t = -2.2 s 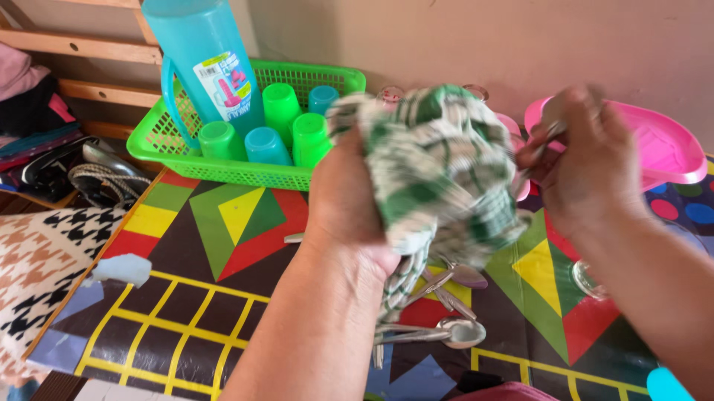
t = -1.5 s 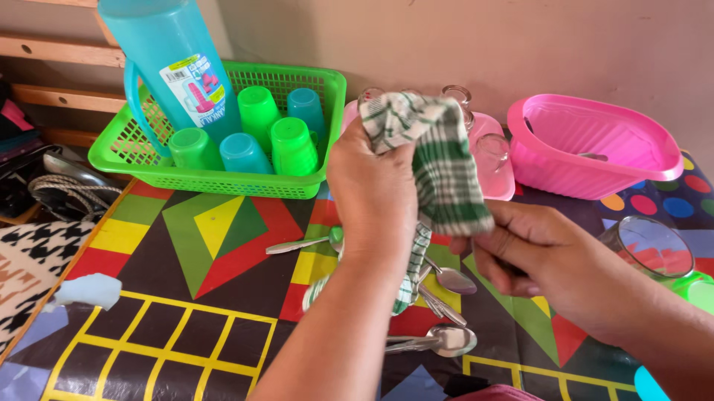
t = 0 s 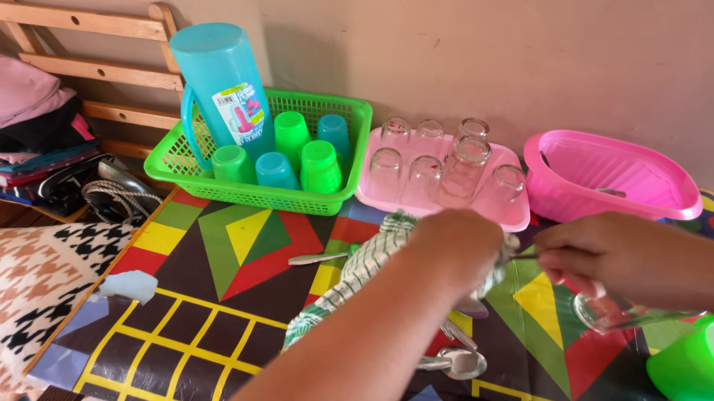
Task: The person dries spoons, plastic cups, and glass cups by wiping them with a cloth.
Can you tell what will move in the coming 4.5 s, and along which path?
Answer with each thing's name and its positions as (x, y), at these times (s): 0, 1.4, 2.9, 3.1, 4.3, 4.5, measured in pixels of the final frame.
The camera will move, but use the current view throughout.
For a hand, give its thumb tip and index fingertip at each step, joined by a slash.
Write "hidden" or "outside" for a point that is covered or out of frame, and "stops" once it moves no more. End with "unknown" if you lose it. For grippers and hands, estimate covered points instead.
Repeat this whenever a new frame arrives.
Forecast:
green and white checked cloth: (374, 262) (454, 297) (492, 204) (474, 161) (489, 222) (474, 191)
metal spoon: (522, 257) (536, 264) (523, 176) (530, 203) (549, 213) (551, 193)
left hand: (483, 252)/(484, 250) (489, 276)/(514, 256) (535, 147)/(545, 149) (480, 109)/(482, 111) (508, 169)/(496, 155) (466, 138)/(472, 122)
right hand: (555, 257)/(552, 262) (565, 263)/(561, 270) (542, 208)/(526, 219) (546, 210)/(544, 233) (568, 221)/(569, 248) (578, 214)/(570, 236)

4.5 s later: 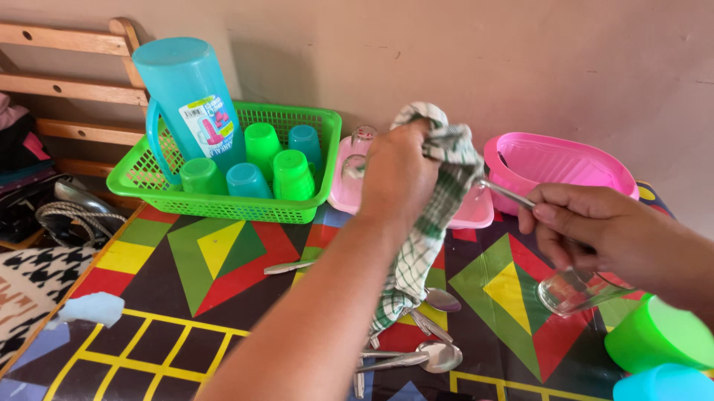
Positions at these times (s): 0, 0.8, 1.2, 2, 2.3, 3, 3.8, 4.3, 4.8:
green and white checked cloth: (441, 195) (434, 217) (430, 249) (467, 248) (470, 188) (417, 178) (454, 181) (455, 180) (449, 185)
metal spoon: (508, 195) (488, 210) (511, 246) (540, 165) (620, 159) (497, 186) (498, 193) (496, 194) (489, 190)
left hand: (431, 146)/(436, 131) (491, 165)/(503, 189) (533, 205)/(552, 215) (535, 207)/(533, 207) (458, 134)/(485, 162) (469, 133)/(454, 138) (467, 138)/(451, 135) (464, 125)/(458, 128) (454, 124)/(456, 125)
right hand: (532, 213)/(526, 233) (535, 152)/(508, 169) (598, 105)/(550, 136) (567, 124)/(550, 127) (623, 99)/(613, 100) (522, 191)/(505, 208) (516, 209)/(507, 233) (521, 206)/(514, 238) (525, 206)/(518, 240)

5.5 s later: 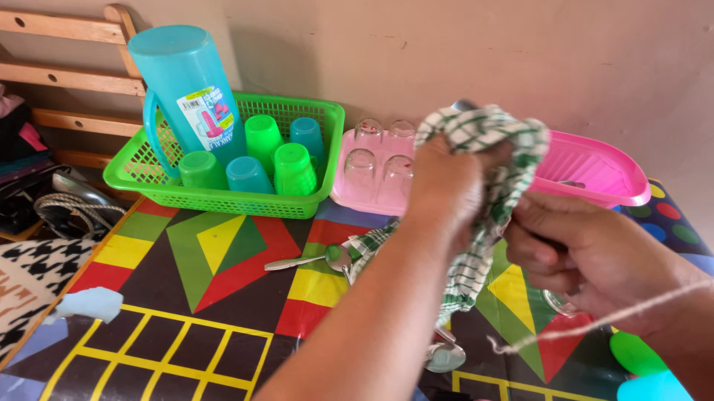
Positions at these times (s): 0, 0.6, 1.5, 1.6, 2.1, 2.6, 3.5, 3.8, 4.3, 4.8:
green and white checked cloth: (491, 184) (456, 184) (456, 205) (466, 187) (464, 207) (459, 231) (470, 178) (471, 197) (456, 214) (456, 203)
metal spoon: (513, 195) (493, 203) (501, 222) (507, 208) (550, 200) (554, 194) (523, 201) (537, 197) (532, 186) (552, 163)
left hand: (509, 138)/(498, 118) (463, 138)/(456, 123) (480, 156)/(473, 136) (482, 143)/(468, 122) (476, 154)/(483, 142) (478, 188)/(499, 172) (487, 85)/(479, 81) (508, 105)/(493, 115) (480, 141)/(460, 125) (477, 140)/(477, 116)
right hand: (524, 202)/(539, 241) (518, 208)/(503, 248) (530, 229)/(516, 262) (532, 221)/(515, 256) (580, 199)/(581, 233) (583, 197)/(571, 221) (541, 196)/(535, 239) (544, 191)/(535, 226) (558, 189)/(550, 222) (569, 168)/(568, 197)

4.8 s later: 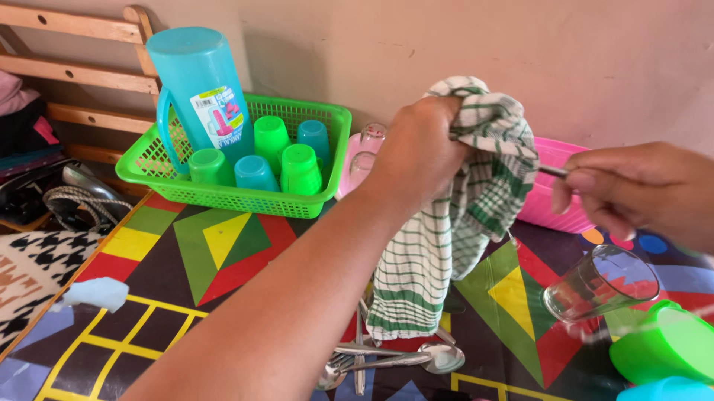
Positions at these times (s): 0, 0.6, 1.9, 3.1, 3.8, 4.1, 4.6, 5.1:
green and white checked cloth: (457, 206) (472, 246) (569, 252) (477, 195) (479, 235) (447, 178) (429, 161) (448, 163)
metal spoon: (552, 172) (566, 207) (619, 168) (506, 221) (497, 189) (477, 209) (479, 195) (479, 180)
left hand: (479, 146)/(479, 124) (499, 190)/(518, 178) (593, 229)/(586, 225) (472, 150)/(464, 151) (488, 167)/(489, 172) (446, 158)/(447, 174) (446, 149)/(439, 156) (471, 158)/(472, 153)
right hand: (568, 177)/(567, 205) (595, 202)/(597, 221) (633, 95)/(592, 118) (532, 241)/(507, 259) (508, 199)/(499, 224) (502, 215)/(491, 240) (491, 204)/(473, 224) (487, 201)/(484, 219)

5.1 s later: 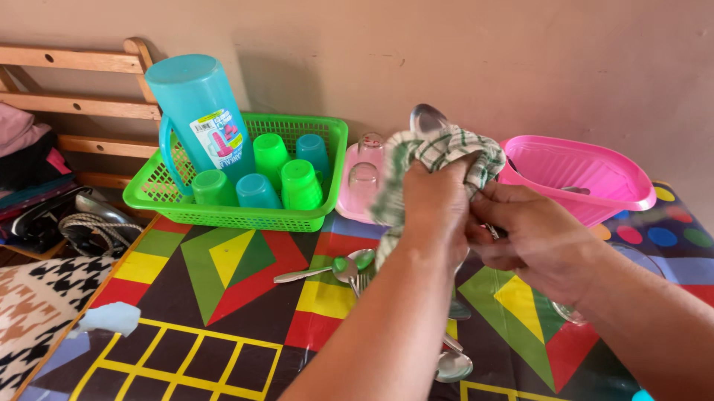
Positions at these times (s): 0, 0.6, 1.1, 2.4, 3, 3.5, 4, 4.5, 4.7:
green and white checked cloth: (435, 162) (433, 183) (432, 172) (484, 279) (524, 237) (455, 244) (380, 263) (527, 359) (537, 357)
metal spoon: (463, 178) (499, 185) (487, 153) (567, 201) (573, 173) (553, 181) stops
blue plastic cup: (643, 397) (643, 397) (643, 397) (643, 397) (643, 397) (643, 397) (643, 397) (643, 397) (641, 381)
left hand: (458, 155)/(459, 150) (458, 168)/(446, 159) (431, 115)/(428, 101) (554, 238)/(548, 247) (533, 158)/(533, 166) (456, 189)/(465, 190) (402, 213)/(417, 219) (563, 312)/(555, 325) (569, 307)/(564, 320)
right hand: (474, 199)/(472, 217) (520, 205)/(510, 218) (509, 173)/(499, 198) (560, 193)/(544, 198) (556, 175)/(534, 174) (502, 225)/(464, 229) (497, 323)/(506, 306) outside outside/(620, 389)

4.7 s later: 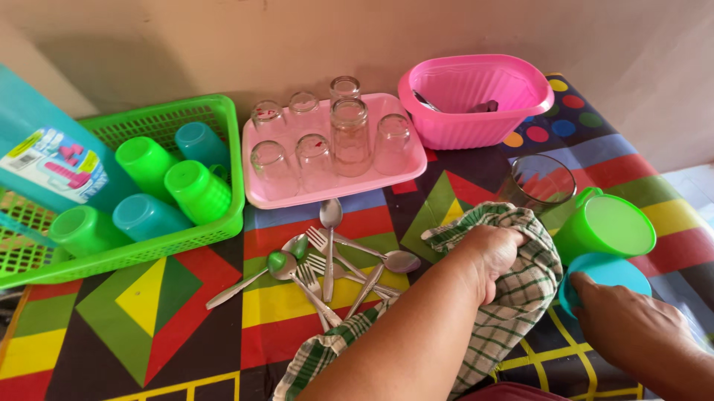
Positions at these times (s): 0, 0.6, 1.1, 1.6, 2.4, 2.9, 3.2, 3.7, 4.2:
green and white checked cloth: (508, 290) (386, 285) (456, 337) (506, 290) (535, 194) (546, 182) (477, 274) (482, 283) (461, 294)
blue plastic cup: (602, 285) (549, 256) (534, 206) (474, 147) (518, 113) (491, 100) (534, 118) (487, 131) (502, 136)
left hand: (526, 235)/(520, 245) (433, 89)/(414, 55) (547, 289)/(519, 244) (506, 203)/(509, 185) (523, 185)/(510, 144) (540, 194)/(504, 190) (568, 149)/(513, 160) (539, 163)/(512, 149) (536, 207)/(508, 163)
right hand: (573, 314)/(580, 291) (524, 171)/(476, 195) (499, 109)/(457, 118) (500, 90)/(467, 115) (529, 86)/(485, 111) (540, 63)/(507, 97) (559, 126)/(526, 117) (523, 91)/(487, 102) (535, 99)/(476, 102)

